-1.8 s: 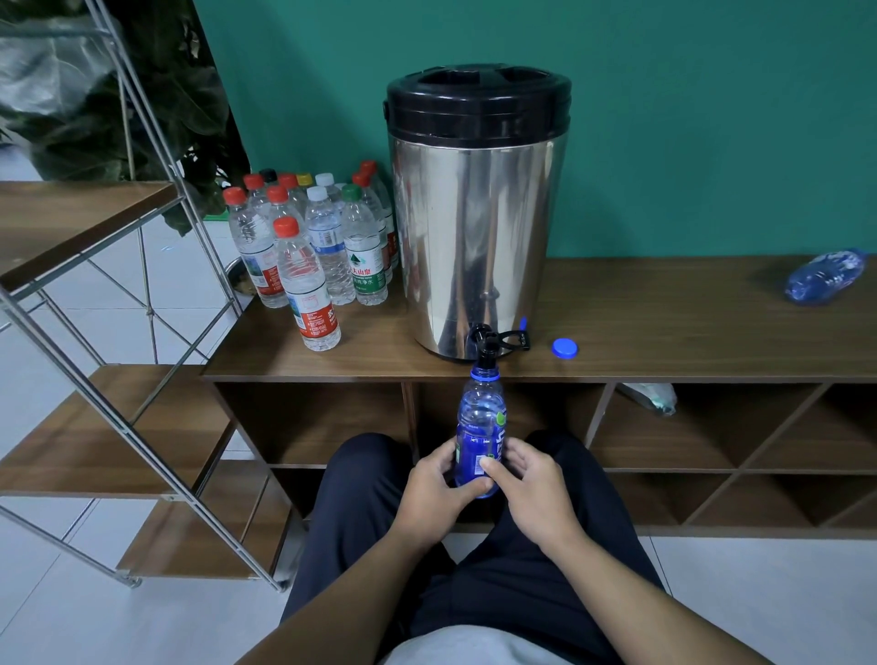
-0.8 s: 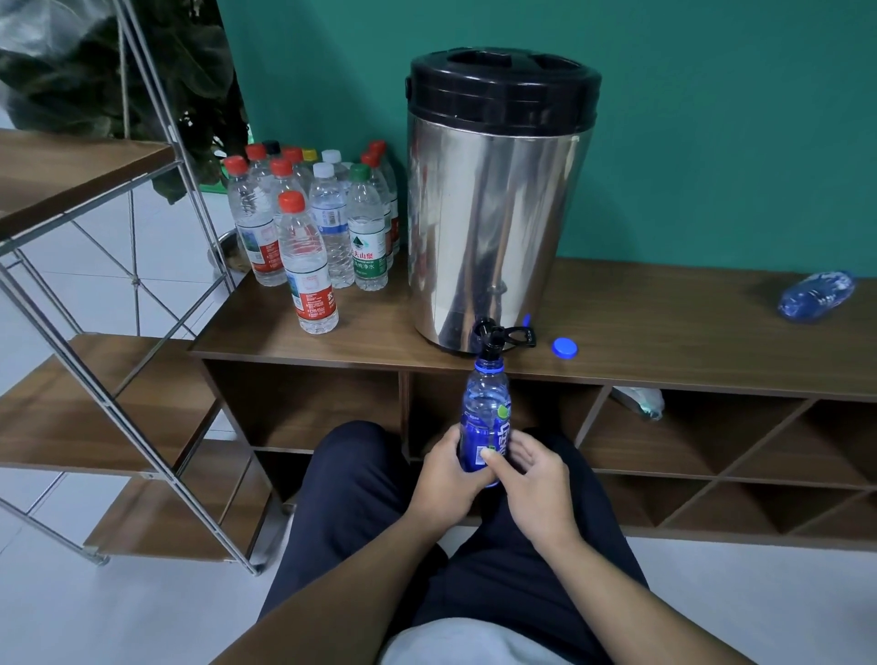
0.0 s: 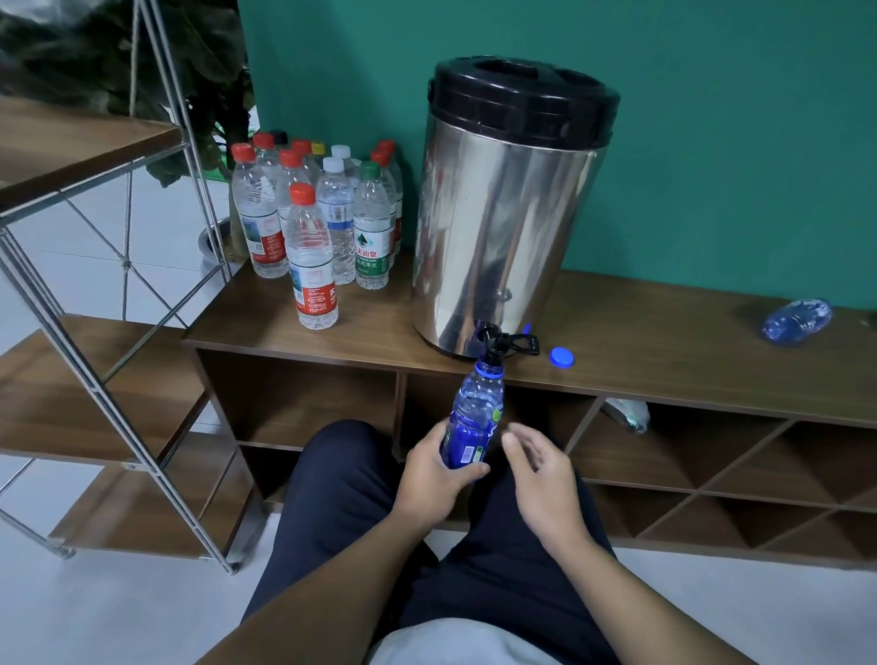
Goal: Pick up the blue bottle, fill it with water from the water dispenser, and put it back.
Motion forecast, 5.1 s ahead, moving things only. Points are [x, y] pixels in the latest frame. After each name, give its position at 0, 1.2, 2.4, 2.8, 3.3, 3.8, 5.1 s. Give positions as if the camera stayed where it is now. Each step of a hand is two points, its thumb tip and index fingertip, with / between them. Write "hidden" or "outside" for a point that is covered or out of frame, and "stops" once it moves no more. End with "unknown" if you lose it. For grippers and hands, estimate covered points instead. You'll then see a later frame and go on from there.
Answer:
black dispenser tap lever: [521, 344] [508, 342] [508, 342] [508, 342] [507, 343] [506, 342] [506, 324]
right hand: [507, 438]/[505, 427] [512, 335]/[508, 341] [514, 336]/[508, 341] [513, 335]/[506, 340] [512, 334]/[506, 340] [513, 335]/[508, 343] [550, 314]/[554, 330]

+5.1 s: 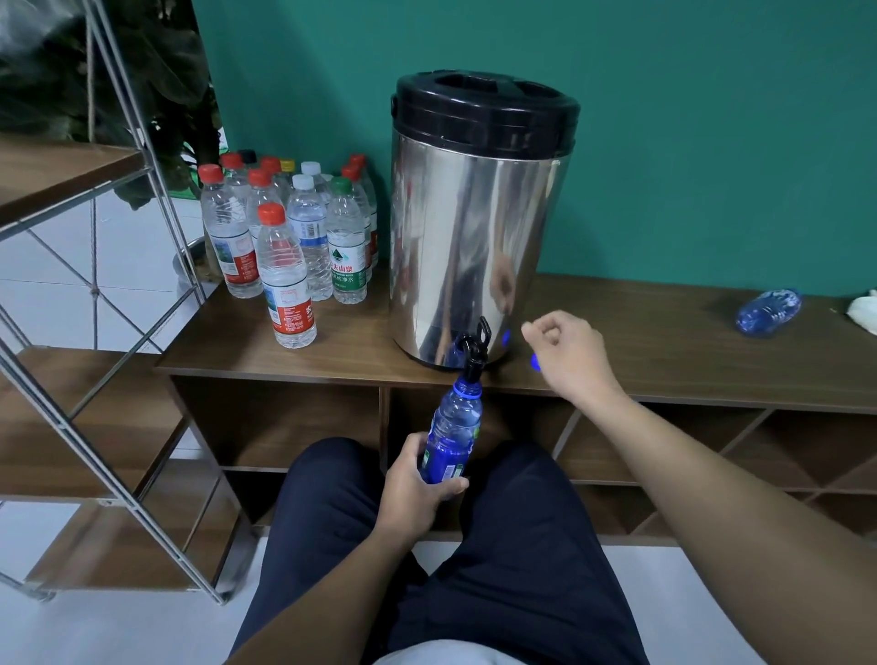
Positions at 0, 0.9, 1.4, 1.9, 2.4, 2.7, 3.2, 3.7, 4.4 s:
blue bottle with dark blue label: [451, 436] [462, 445] [473, 444] [460, 432] [414, 395] [382, 365] [338, 301] [325, 286] [245, 254]
blue bottle cap: [536, 362] [512, 367] [498, 395] [487, 378] [429, 339] [395, 303] [342, 246] [332, 235] [244, 207]
clear bottle with red cap and label: [285, 277] [285, 277] [285, 277] [285, 277] [285, 277] [285, 277] [285, 277] [285, 277] [205, 249]
left hand: [466, 483]/[443, 442] [473, 495]/[454, 453] [484, 494]/[464, 446] [474, 486]/[451, 433] [432, 454]/[408, 400] [408, 422]/[377, 374] [373, 359]/[342, 324] [295, 314]/[266, 290] [223, 278]/[205, 257]
right hand: [527, 321]/[532, 336] [511, 375]/[514, 372] [504, 402]/[483, 387] [465, 384]/[514, 385] [441, 345]/[416, 334] [395, 309]/[408, 307] [326, 327]/[349, 290] [317, 311]/[343, 278] [235, 277]/[264, 260]

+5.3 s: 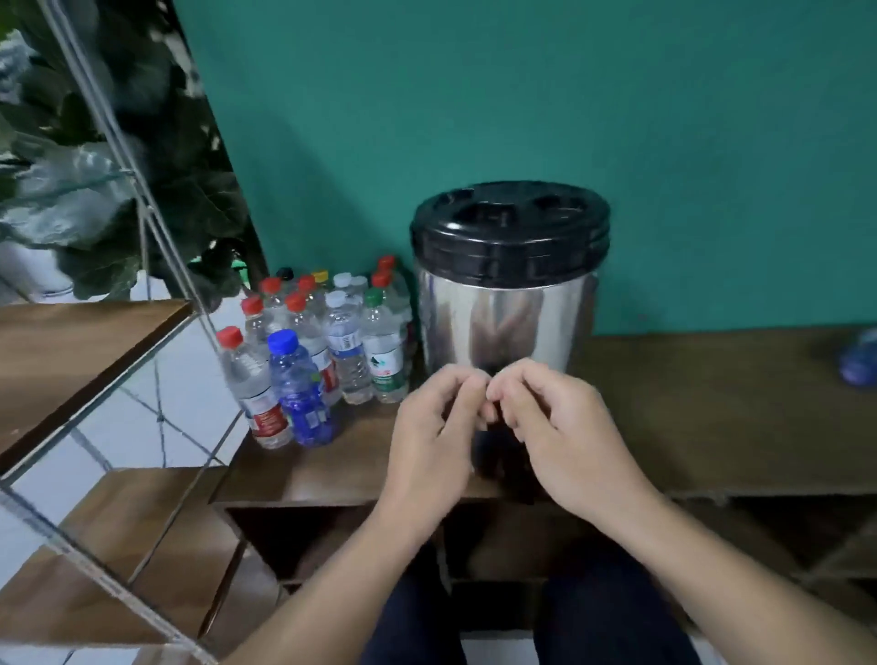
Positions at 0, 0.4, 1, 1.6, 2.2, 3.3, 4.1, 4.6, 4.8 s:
blue bottle with blue-white patterned label: [862, 359] [862, 359] [862, 359] [872, 365] [711, 366] [651, 485] [586, 524] [557, 544] [535, 554]
blue bottle cap: hidden outside outside outside [765, 283] [724, 421] [629, 456] [618, 459] hidden
left hand: [475, 383]/[491, 407] [778, 351]/[807, 361] [866, 370]/[842, 343] [867, 362]/[862, 357] [788, 382]/[750, 359] [708, 553]/[682, 479] [619, 594]/[596, 524] [578, 616]/[563, 546] [562, 625]/[542, 555]
right hand: [511, 389]/[502, 413] [811, 359]/[803, 360] outside outside [774, 394]/[797, 353] [696, 423]/[721, 432] [623, 463]/[612, 445] [606, 461]/[610, 446] [575, 431]/[586, 466]

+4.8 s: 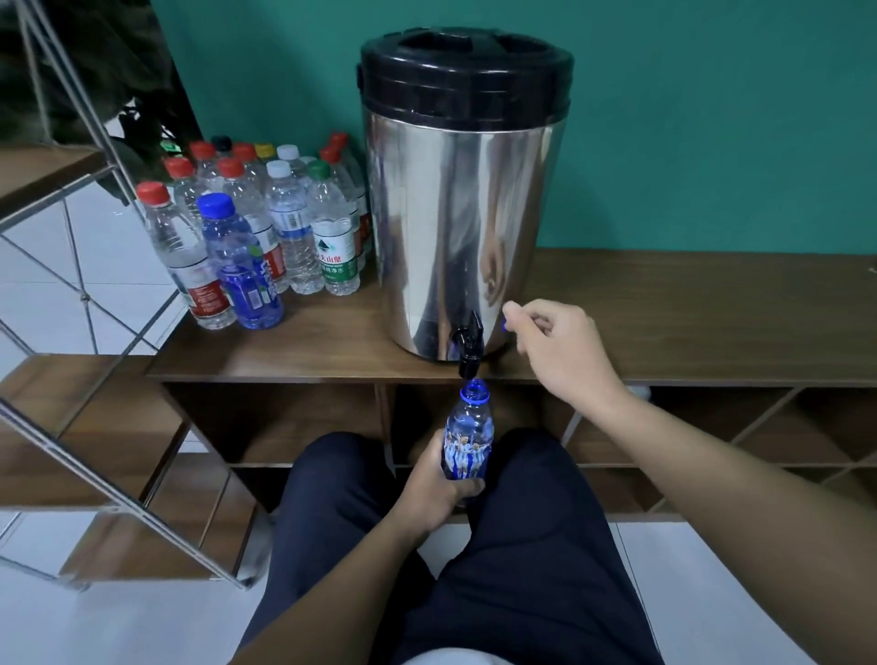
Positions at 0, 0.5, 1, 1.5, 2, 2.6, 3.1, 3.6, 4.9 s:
blue bottle with blue-white patterned label: [467, 439] [466, 424] [461, 425] [461, 422] [459, 428] stops
black dispenser tap lever: [474, 329] [473, 327] [497, 350] [496, 343] stops
left hand: [483, 488]/[471, 433] [488, 465]/[465, 418] [474, 474]/[454, 431] [471, 467]/[454, 423] [464, 472]/[453, 428] [456, 479]/[452, 432] stops
right hand: [509, 306]/[516, 341] [469, 315]/[474, 344] [501, 344]/[478, 342] [471, 425]/[459, 418] [456, 458]/[454, 435] [464, 464]/[458, 439] stops

